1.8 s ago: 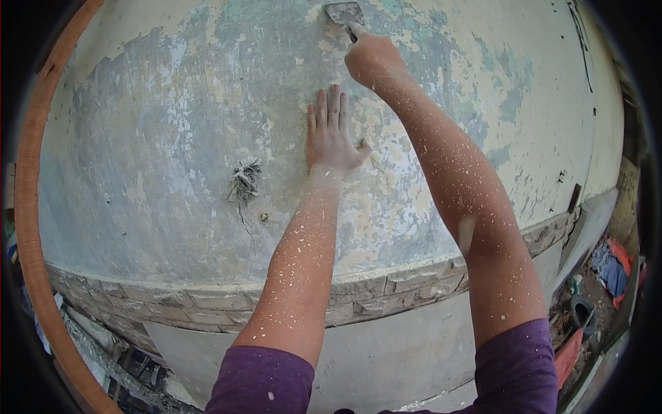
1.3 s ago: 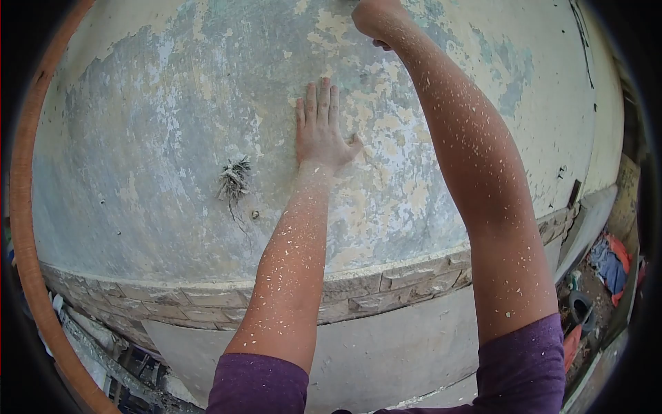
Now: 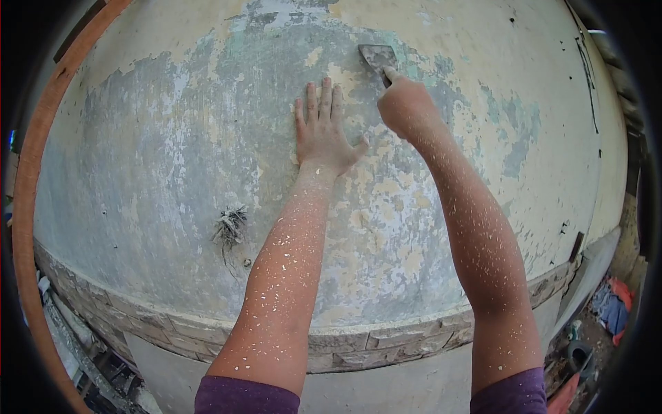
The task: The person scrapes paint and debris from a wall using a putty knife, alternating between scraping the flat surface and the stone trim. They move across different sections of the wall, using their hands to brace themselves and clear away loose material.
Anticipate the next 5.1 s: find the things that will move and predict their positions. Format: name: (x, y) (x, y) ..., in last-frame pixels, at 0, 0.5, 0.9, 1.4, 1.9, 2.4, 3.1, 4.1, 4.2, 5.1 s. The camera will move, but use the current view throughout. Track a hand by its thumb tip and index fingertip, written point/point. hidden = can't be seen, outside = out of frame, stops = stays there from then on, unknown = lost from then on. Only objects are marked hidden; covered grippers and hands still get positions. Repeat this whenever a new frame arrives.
metal putty knife with dark handle: (384, 69) (373, 51) (357, 41) (416, 61) (444, 99) (450, 107) (462, 63) (410, 24) (402, 9) (331, 11)
right hand: (399, 97)/(391, 72) (386, 75)/(381, 56) (364, 64)/(362, 63) (421, 83)/(420, 66) (453, 127)/(445, 103) (460, 125)/(454, 102) (450, 41)/(450, 53) (421, 33)/(416, 31) (411, 19)/(409, 22) (340, 36)/(339, 34)

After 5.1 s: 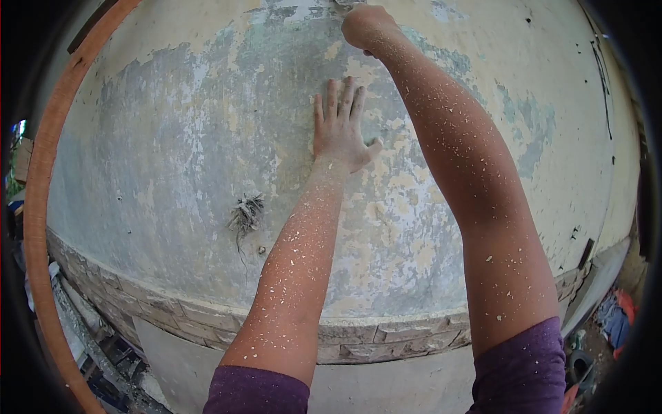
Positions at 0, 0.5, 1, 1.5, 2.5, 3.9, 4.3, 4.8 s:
metal putty knife with dark handle: (351, 6) (297, 19) (292, 23) outside (322, 28) (254, 36) (258, 29) (249, 21)
left hand: (371, 135)/(361, 85) (316, 147)/(319, 103) (294, 139)/(283, 97) (288, 134)/(280, 96) unknown
right hand: (359, 31)/(358, 29) (303, 34)/(305, 32) (294, 37)/(300, 46) (285, 14)/(292, 16) (306, 13)/(313, 20) (259, 56)/(266, 46) (264, 49)/(266, 32) (256, 49)/(263, 43)

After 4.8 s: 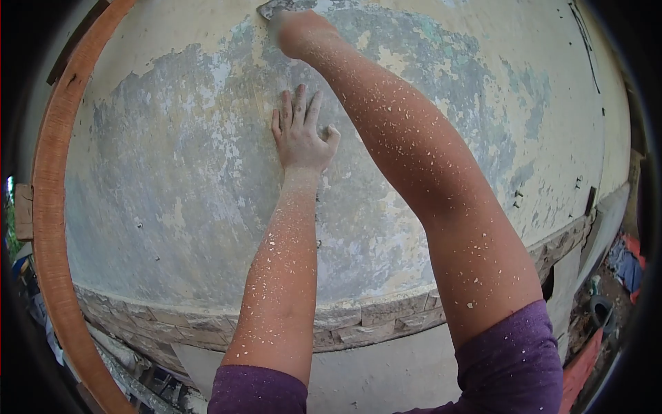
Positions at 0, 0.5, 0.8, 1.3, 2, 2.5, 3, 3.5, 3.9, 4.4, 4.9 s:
metal putty knife with dark handle: (277, 13) (230, 58) (197, 56) (185, 67) (328, 75) (373, 57) (388, 73) (409, 118) (405, 118) (410, 99) (377, 108)
left hand: (323, 126)/(315, 91) (325, 127)/(308, 95) (327, 134)/(314, 97) (319, 135)/(307, 101) (314, 137)/(306, 102) (311, 136)/(305, 102) (311, 137)/(304, 102) (310, 138)/(301, 100) (366, 156)/(337, 125) (363, 172)/(342, 136) (358, 175)/(337, 138)
right hand: (292, 42)/(292, 36) (234, 87)/(236, 80) (204, 88)/(207, 81) (192, 87)/(193, 81) (333, 91)/(333, 71) (387, 84)/(380, 66) (397, 95)/(392, 73) (412, 135)/(410, 114) (411, 139)/(406, 116) (420, 120)/(412, 92) (385, 140)/(381, 113)

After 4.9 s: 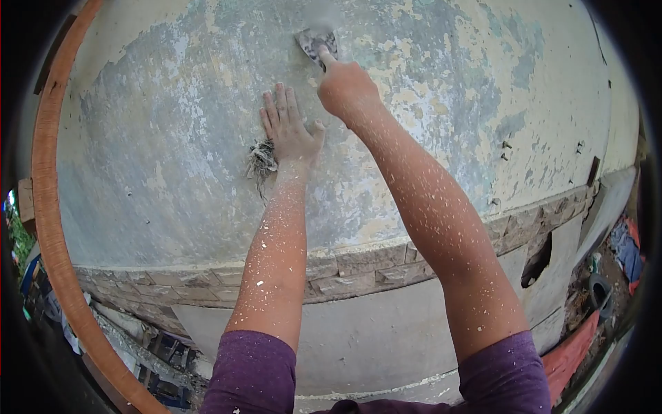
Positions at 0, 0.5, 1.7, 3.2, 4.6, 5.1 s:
metal putty knife with dark handle: (322, 52) (324, 53) (381, 106) (410, 153) (408, 156) (418, 119)
right hand: (332, 81)/(329, 56) (336, 84)/(333, 58) (381, 131)/(380, 107) (408, 170)/(414, 148) (400, 181)/(409, 158) (415, 144)/(422, 122)

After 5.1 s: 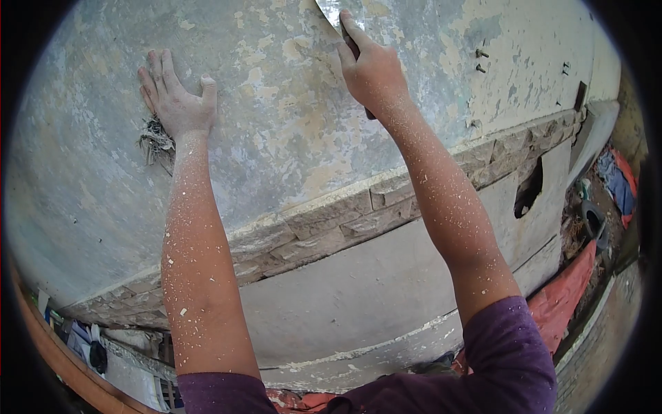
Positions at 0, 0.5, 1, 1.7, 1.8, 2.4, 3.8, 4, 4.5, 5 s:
metal putty knife with dark handle: (343, 25) (390, 20) outside (439, 9) (442, 29) outside outside outside outside outside
right hand: (345, 57)/(350, 28) (386, 44)/(391, 16) outside (437, 18)/outside (439, 42)/(438, 16) outside outside outside outside (465, 6)/outside

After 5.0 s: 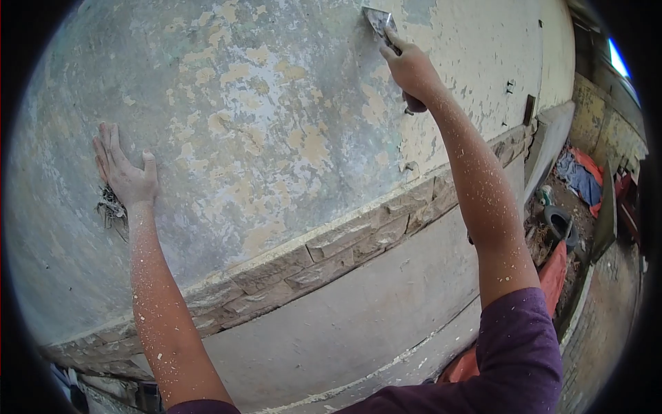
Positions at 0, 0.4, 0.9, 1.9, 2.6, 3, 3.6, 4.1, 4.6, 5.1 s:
metal putty knife with dark handle: (387, 34) (394, 33) (397, 94) (429, 62) (436, 81) (443, 100) (431, 62) (414, 142) (416, 187) (401, 201)
left hand: (141, 148)/(113, 119) (142, 146)/(114, 120) (151, 140)/(121, 118) (205, 133)/(169, 109) (203, 131)/(170, 106) unknown
right hand: (384, 52)/(387, 35) (393, 52)/(395, 33) (392, 105)/(398, 82) (427, 76)/(430, 61) (435, 89)/(437, 73) (439, 98)/(442, 83) (428, 78)/(430, 61) (410, 171)/(414, 149) (414, 193)/(416, 173) (395, 216)/(399, 195)

